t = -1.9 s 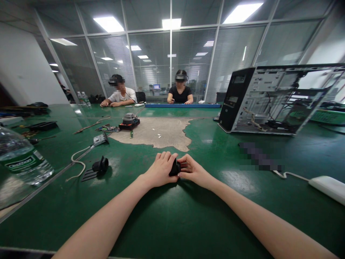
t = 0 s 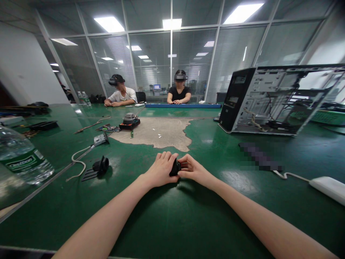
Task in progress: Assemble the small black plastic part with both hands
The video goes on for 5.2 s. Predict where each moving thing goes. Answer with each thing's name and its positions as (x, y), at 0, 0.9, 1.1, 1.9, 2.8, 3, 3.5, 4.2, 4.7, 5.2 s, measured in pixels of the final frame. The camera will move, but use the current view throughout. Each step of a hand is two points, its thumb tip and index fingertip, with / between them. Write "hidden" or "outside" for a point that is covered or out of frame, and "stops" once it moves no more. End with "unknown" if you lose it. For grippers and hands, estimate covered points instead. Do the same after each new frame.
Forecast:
right hand: (179, 174)/(180, 165) (179, 170)/(179, 161) (179, 176)/(180, 164) (179, 172)/(181, 165) (178, 169)/(178, 163) (178, 171)/(178, 164) (177, 168)/(177, 162) stops

